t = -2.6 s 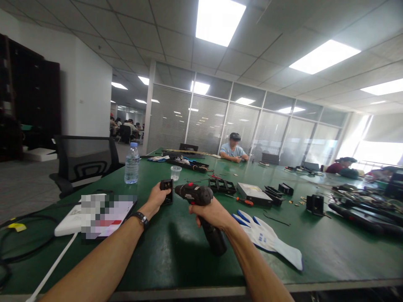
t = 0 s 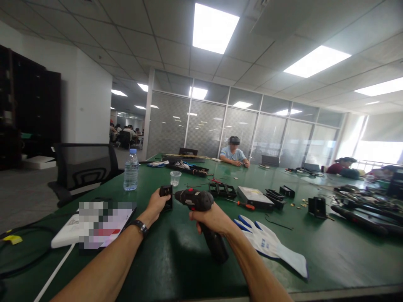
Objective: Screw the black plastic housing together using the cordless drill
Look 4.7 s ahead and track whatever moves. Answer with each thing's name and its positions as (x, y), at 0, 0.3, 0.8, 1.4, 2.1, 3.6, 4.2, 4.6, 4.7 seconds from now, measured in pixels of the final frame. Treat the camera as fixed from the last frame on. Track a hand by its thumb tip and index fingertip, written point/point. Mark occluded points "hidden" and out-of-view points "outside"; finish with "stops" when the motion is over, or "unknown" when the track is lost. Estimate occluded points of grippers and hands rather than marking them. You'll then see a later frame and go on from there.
right hand: (191, 218)/(189, 212) (192, 218)/(191, 214) (193, 218)/(195, 216) (193, 218)/(194, 216) (192, 218)/(193, 216) (192, 217)/(194, 216) stops

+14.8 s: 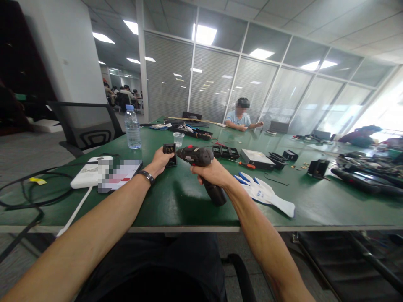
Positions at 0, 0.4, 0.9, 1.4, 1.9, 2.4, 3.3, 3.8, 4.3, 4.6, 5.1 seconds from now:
black cordless drill: (202, 159) (202, 159) (202, 159) (202, 159) (202, 159) (202, 159) (196, 179) (194, 190) (190, 189) stops

